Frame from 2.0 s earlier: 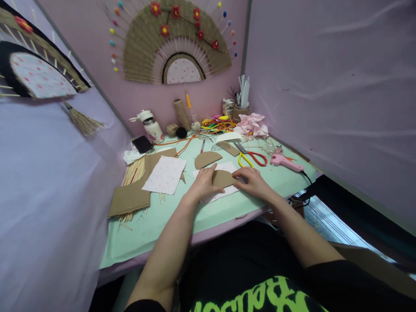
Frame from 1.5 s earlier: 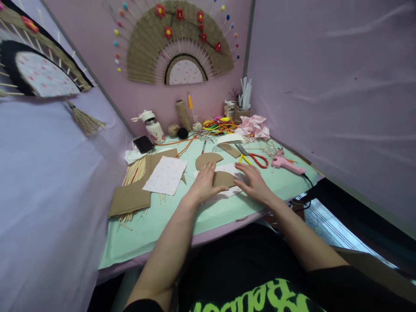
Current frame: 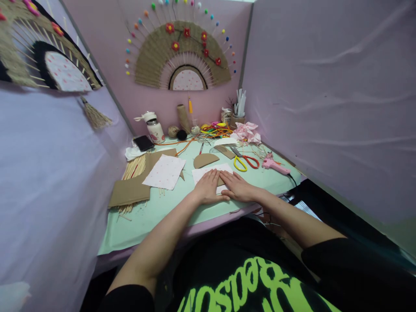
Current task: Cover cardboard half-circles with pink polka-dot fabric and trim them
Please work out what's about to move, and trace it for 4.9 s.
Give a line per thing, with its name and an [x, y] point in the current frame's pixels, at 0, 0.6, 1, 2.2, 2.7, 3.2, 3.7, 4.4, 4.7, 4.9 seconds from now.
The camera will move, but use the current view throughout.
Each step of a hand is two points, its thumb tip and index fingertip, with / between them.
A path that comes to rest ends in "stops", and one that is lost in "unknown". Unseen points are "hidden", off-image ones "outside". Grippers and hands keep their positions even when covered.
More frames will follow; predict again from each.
cardboard half-circle: [220, 182] [220, 182] [220, 182] [210, 168] [211, 163] hidden hidden hidden hidden hidden
pink polka-dot fabric piece: [216, 179] [216, 179] [217, 181] [211, 165] [212, 162] [214, 181] stops
left hand: [230, 199]/[220, 172] [213, 171]/[210, 161] [197, 173]/[198, 172] [209, 165]/[204, 161] [210, 170]/[206, 163] [210, 204]/[211, 181] [228, 184]/[214, 170] [231, 178]/[220, 166] [226, 184]/[212, 171] [223, 187]/[209, 173]
right hand: [220, 192]/[217, 174] [226, 165]/[224, 161] [222, 165]/[224, 167] [218, 165]/[216, 163] [219, 165]/[217, 161] [236, 174]/[225, 171] [214, 191]/[207, 175] [209, 195]/[199, 174] [217, 194]/[216, 172] [217, 193]/[219, 172]

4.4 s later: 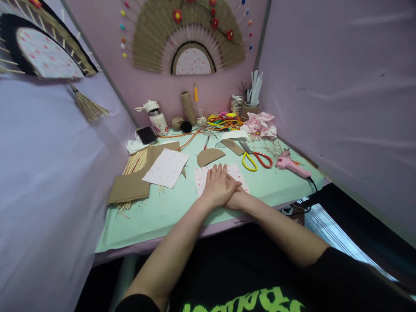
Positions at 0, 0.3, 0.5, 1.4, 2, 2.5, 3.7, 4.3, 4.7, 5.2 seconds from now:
cardboard half-circle: hidden hidden hidden hidden [213, 171] [196, 137] stops
pink polka-dot fabric piece: [222, 180] [222, 180] [222, 180] [216, 178] [213, 166] [197, 138] stops
cardboard half-circle: [210, 156] [210, 156] [210, 156] [210, 156] [210, 156] [210, 156] [218, 170] [231, 169] [232, 169] [252, 161]
pink polka-dot fabric piece: [166, 167] [166, 167] [166, 167] [166, 167] [166, 167] [166, 167] [166, 167] [161, 167] [161, 166] [201, 170]
left hand: [237, 180]/[225, 163] [231, 185]/[216, 169] [227, 188]/[213, 170] [216, 191]/[217, 178] [200, 178]/[201, 178] [194, 174]/[196, 175] [199, 175]/[197, 168] [184, 161]/[185, 157] [176, 152]/[178, 153] [227, 173]/[227, 173]
right hand: [211, 195]/[201, 172] [220, 194]/[220, 170] [220, 194]/[224, 170] [225, 181]/[224, 176] [223, 165]/[221, 163] [207, 132]/[210, 128] [228, 163]/[211, 170] [228, 177]/[238, 162] [229, 177]/[238, 162] [248, 166]/[257, 158]

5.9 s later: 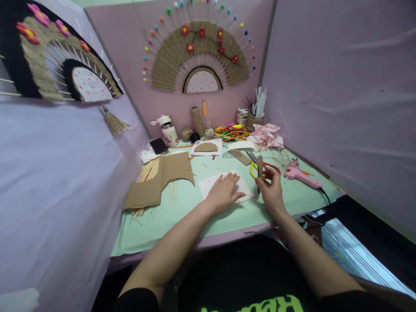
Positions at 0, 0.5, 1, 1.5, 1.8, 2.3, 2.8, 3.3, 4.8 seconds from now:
cardboard half-circle: [260, 171] [248, 171] [226, 175] [207, 175] [209, 175] [210, 175] [211, 173] [210, 176] [211, 180]
pink hot glue gun: [301, 176] [301, 176] [301, 176] [301, 176] [301, 176] [298, 173] [332, 153] [248, 157] [220, 177]
left hand: [246, 196]/[240, 178] [241, 188]/[231, 168] [226, 181]/[230, 167] [192, 164]/[218, 161] [195, 166]/[220, 163] [197, 166]/[220, 162] [198, 165]/[219, 160] [200, 176]/[217, 163] [200, 184]/[216, 165]
right hand: [255, 177]/[264, 168] [244, 180]/[254, 168] [222, 185]/[232, 169] [263, 175]/[264, 170] [306, 177]/[309, 173] [296, 178]/[304, 172] [326, 157]/[314, 160] [259, 161]/[237, 171] [231, 179]/[230, 193]

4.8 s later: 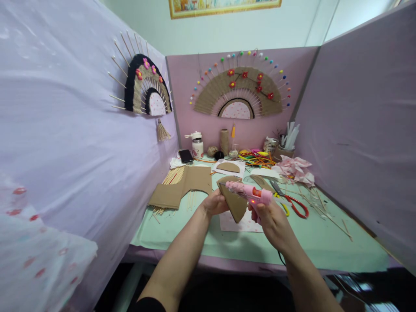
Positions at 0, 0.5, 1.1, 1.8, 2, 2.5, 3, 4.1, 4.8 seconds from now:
cardboard half-circle: [234, 198] [234, 197] [233, 197] [233, 196] [232, 195] [231, 193] [230, 192] [224, 184] [224, 183]
pink hot glue gun: [252, 194] [258, 190] [263, 189] [267, 188] [269, 187] [269, 187] stops
left hand: [224, 198]/[240, 184] [224, 199]/[240, 182] [223, 198]/[240, 186] [222, 196]/[239, 183] [221, 194]/[238, 180] [220, 191]/[236, 178] [220, 190]/[234, 176] [214, 183]/[231, 174] [213, 182]/[231, 173]
right hand: [257, 200]/[252, 215] [262, 197]/[256, 209] [267, 196]/[260, 210] [269, 195]/[262, 208] [270, 195]/[263, 208] [270, 194]/[261, 203] [271, 195]/[265, 208] [265, 197]/[259, 209] [267, 196]/[263, 206]

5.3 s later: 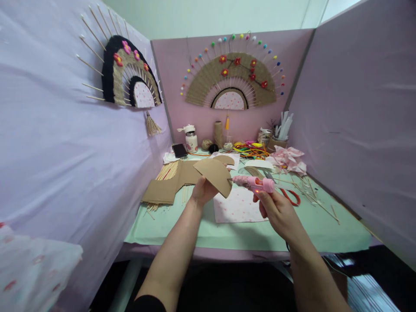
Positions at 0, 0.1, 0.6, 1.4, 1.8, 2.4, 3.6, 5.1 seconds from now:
cardboard half-circle: [215, 175] [215, 175] [214, 174] [217, 174] [228, 187] [229, 188] [220, 179] [219, 177]
pink hot glue gun: [256, 184] [256, 184] [256, 186] [258, 186] [257, 186] [254, 186] [252, 193] [255, 194]
left hand: [205, 176]/[219, 163] [205, 175]/[220, 164] [204, 173]/[218, 163] [207, 173]/[220, 165] [221, 186]/[232, 175] [224, 188]/[233, 176] [214, 179]/[225, 168] [211, 178]/[224, 166]
right hand: [259, 189]/[257, 202] [259, 189]/[257, 202] [258, 191]/[259, 205] [260, 191]/[255, 201] [260, 193]/[253, 203] [257, 192]/[255, 206] [254, 198]/[259, 212] [257, 200]/[265, 214]

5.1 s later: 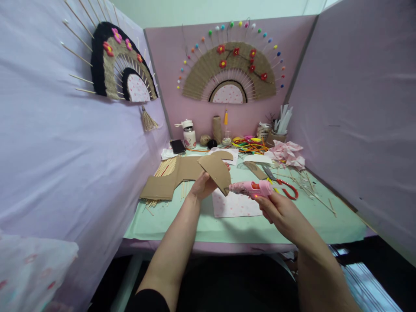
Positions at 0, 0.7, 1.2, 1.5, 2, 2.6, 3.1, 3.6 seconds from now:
cardboard half-circle: [216, 172] [219, 171] [231, 175] [243, 184] [246, 195] [240, 200] stops
pink hot glue gun: [254, 189] [293, 176] [310, 191] [319, 196] stops
left hand: [209, 173]/[222, 161] [208, 172]/[221, 161] [229, 179]/[231, 166] [244, 195]/[237, 173] [248, 205]/[241, 185] [245, 206]/[238, 181] [249, 210]/[238, 187] [248, 210]/[237, 187]
right hand: [255, 195]/[264, 209] [292, 182]/[288, 190] [311, 194]/[317, 194] [289, 186]/[288, 179] [266, 191]/[264, 187] [267, 191]/[265, 186] [232, 206]/[230, 188] [235, 208]/[232, 189]

